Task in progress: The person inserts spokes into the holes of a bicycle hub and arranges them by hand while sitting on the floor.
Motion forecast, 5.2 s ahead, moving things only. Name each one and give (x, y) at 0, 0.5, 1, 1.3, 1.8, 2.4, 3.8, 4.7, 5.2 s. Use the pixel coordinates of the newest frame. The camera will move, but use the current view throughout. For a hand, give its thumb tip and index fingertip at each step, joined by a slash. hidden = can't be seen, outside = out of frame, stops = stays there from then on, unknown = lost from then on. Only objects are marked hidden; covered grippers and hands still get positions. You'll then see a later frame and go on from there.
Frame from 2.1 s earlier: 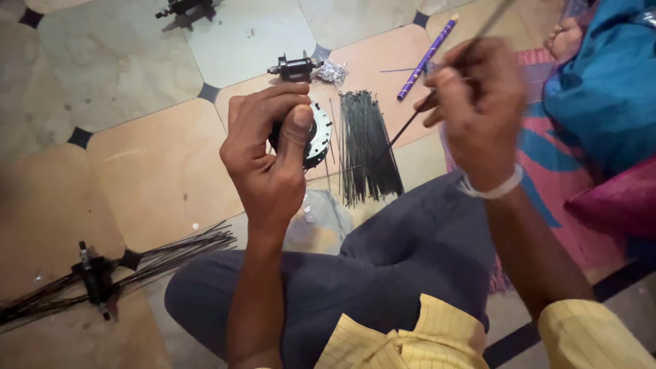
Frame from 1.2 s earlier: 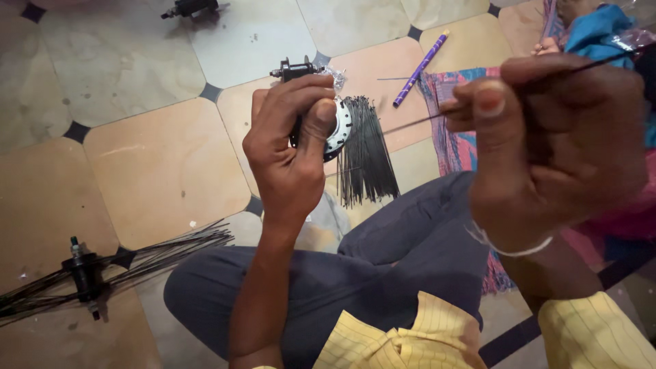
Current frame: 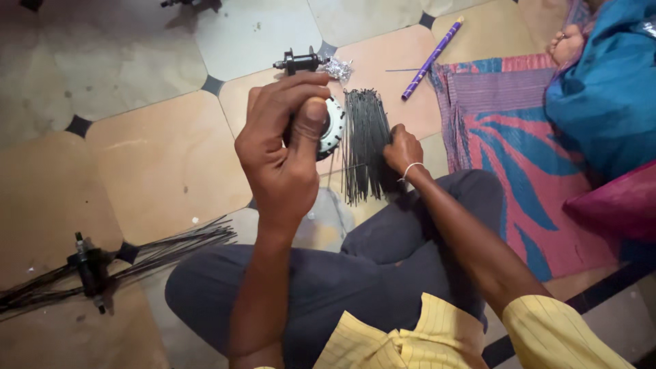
black bicycle hub with silver flange: (318, 127) (325, 129) (337, 135) (340, 135) (340, 124) (330, 129) (325, 138) (325, 140) (270, 137)
thin black spoke: hidden (492, 64) (479, 79) (463, 79) hidden hidden hidden hidden hidden
left hand: (325, 100)/(327, 101) (330, 99)/(332, 96) (343, 105)/(349, 103) (348, 107)/(350, 108) (332, 100)/(333, 97) (332, 101)/(332, 107) (326, 105)/(331, 109) (322, 112)/(328, 116) (242, 111)/(255, 111)
right hand: (392, 145)/(396, 134) (486, 64)/(498, 60) (446, 92)/(459, 82) (405, 101)/(420, 90) (373, 139)/(388, 128) (387, 135)/(390, 126) (540, 96)/(515, 79) (428, 107)/(430, 83) (316, 183)/(308, 171)

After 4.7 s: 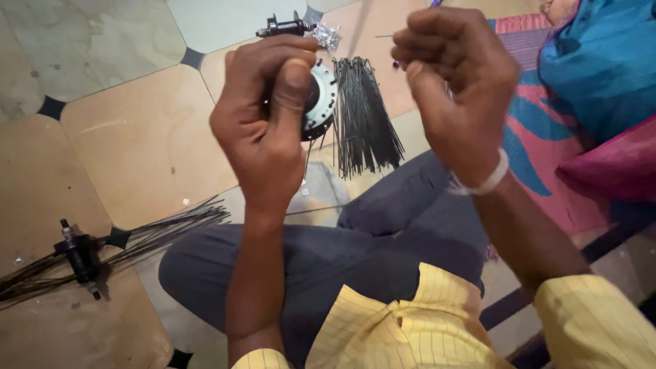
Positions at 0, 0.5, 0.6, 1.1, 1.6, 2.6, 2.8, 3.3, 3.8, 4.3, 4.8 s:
black bicycle hub with silver flange: (309, 98) (247, 95) (249, 92) (272, 102) (288, 105) (269, 130) (267, 138) (275, 134) (287, 130) (295, 140) (306, 108)
thin black spoke: (325, 146) (325, 146) (298, 144) (424, 31) (406, 25) hidden hidden hidden hidden hidden hidden
thin black spoke: (313, 209) (313, 209) (313, 209) (313, 209) (313, 209) (313, 209) (314, 211) (440, 40) (388, 44) hidden hidden
left hand: (303, 65)/(311, 71) (212, 62)/(228, 66) (219, 58)/(235, 62) (250, 65)/(261, 70) (283, 70)/(287, 75) (253, 98)/(267, 97) (252, 106)/(266, 102) (255, 110)/(273, 101) (283, 104)/(293, 97) (291, 117)/(301, 116) (335, 81)/(311, 66)
right hand: (421, 63)/(422, 34) (307, 158)/(299, 145) (311, 154)/(305, 136) (471, 3)/outside (387, 32)/(402, 23) (308, 218)/(299, 202) (311, 206)/(313, 200) (483, 13)/(480, 15) (371, 96)/(369, 77) (324, 127)/(329, 139) (346, 108)/(338, 125)

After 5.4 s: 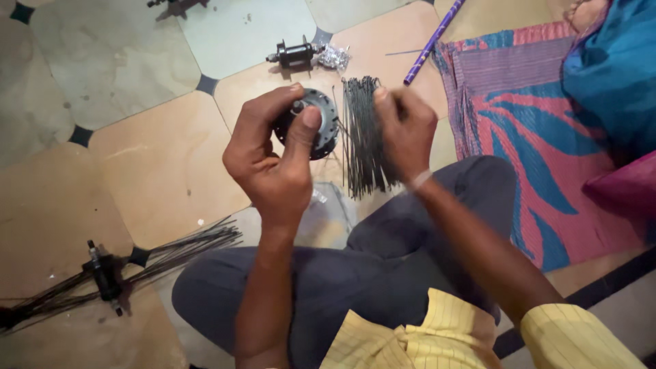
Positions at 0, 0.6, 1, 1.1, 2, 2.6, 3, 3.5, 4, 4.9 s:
black bicycle hub with silver flange: (308, 123) (292, 121) (296, 125) (295, 124) (278, 126) (282, 131) (279, 131) (260, 133) (283, 137) (277, 129)
thin black spoke: hidden hidden (486, 82) (467, 75) hidden hidden hidden hidden hidden hidden
thin black spoke: hidden hidden hidden hidden hidden (436, 60) (355, 75) hidden hidden hidden
left hand: (312, 111)/(296, 96) (303, 106)/(286, 95) (305, 109)/(290, 92) (307, 110)/(292, 98) (289, 112)/(275, 95) (289, 114)/(280, 100) (285, 114)/(276, 100) (258, 113)/(259, 98) (285, 123)/(284, 108) (290, 117)/(268, 98)
right hand: (381, 103)/(382, 115) (407, 122)/(406, 111) (449, 88)/(464, 79) (419, 88)/(435, 79) (392, 147)/(394, 135) (391, 82)/(405, 66) (352, 116)/(347, 91) (350, 116)/(349, 102) (314, 140)/(317, 88) (303, 162)/(308, 102)

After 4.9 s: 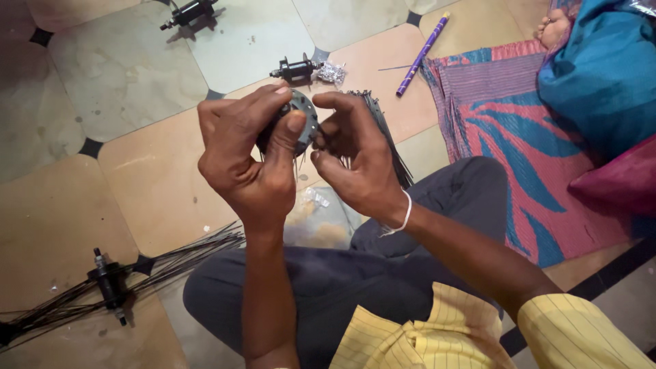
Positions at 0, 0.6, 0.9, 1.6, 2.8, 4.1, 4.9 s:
black bicycle hub with silver flange: (291, 123) (265, 161) (235, 143) (343, 199) (443, 173) (355, 154) (327, 159)
left hand: (304, 109)/(285, 92) (231, 136)/(222, 126) (175, 112)/(178, 105) (172, 116)/(242, 130) outside/(416, 44) outside/(253, 31) outside/(268, 7)
right hand: (313, 157)/(319, 101) (387, 170)/(377, 155) (338, 112)/(363, 100) (424, 160)/(433, 130) (589, 120)/(619, 104) (352, 160)/(358, 150) unknown

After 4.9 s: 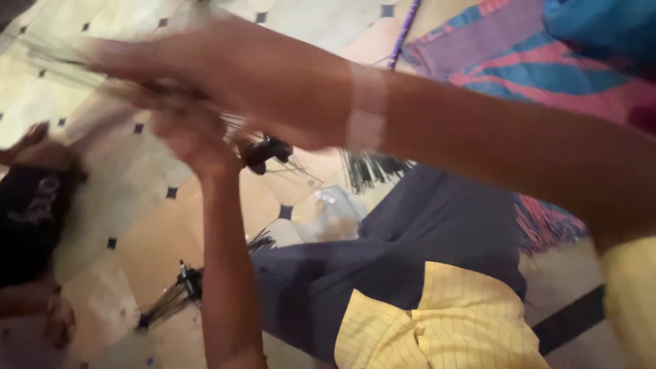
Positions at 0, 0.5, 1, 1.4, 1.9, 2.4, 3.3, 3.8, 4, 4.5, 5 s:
black bicycle hub with silver flange: (264, 152) (266, 153) (264, 159) (274, 165) (280, 174) (283, 164) (276, 166) (280, 170) (284, 173) (291, 172) (289, 169)
small bunch of black spokes: hidden hidden hidden (421, 86) (443, 71) (403, 39) (396, 154) (379, 141) (408, 169) (338, 157) (304, 83)
left hand: (171, 74)/(195, 75) (126, 90)/(181, 122) (110, 126)/(162, 150) (122, 142)/(169, 158) (161, 164)/(197, 174) (171, 159)/(207, 166) (175, 163)/(213, 170) stops
right hand: (121, 65)/(145, 107) (367, 91)/(375, 86) (374, 128)/(379, 119) (408, 64)/(415, 63) (441, 61)/(445, 66) (444, 40)/(434, 42) (438, 156)/(396, 148) (375, 166)/(355, 138) (446, 178)/(404, 161) (327, 172)/(315, 148) (295, 73)/(308, 67)

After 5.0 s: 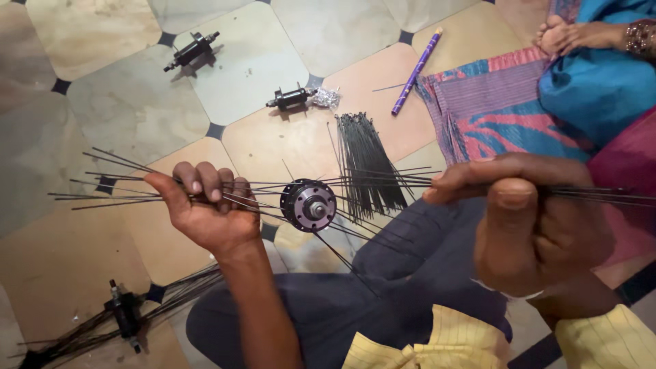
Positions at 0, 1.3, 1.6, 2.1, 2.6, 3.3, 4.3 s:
black bicycle hub with silver flange: (309, 205) (305, 203) (304, 203) (303, 203) (300, 200) (298, 198) (295, 188)
small bunch of black spokes: (502, 190) (443, 209) (425, 216) (389, 212) (452, 157) (437, 167) (449, 216)
left hand: (143, 179)/(194, 192) (141, 182)/(191, 195) (140, 182)/(189, 196) (138, 185)/(188, 197) (137, 184)/(186, 194) (136, 187)/(183, 197) (131, 195)/(181, 199)
right hand: (509, 183)/(493, 161) (391, 208)/(386, 177) (372, 209)/(373, 183) (344, 211)/(345, 188) (411, 158)/(402, 147) (402, 163)/(394, 153) (415, 216)/(406, 187)

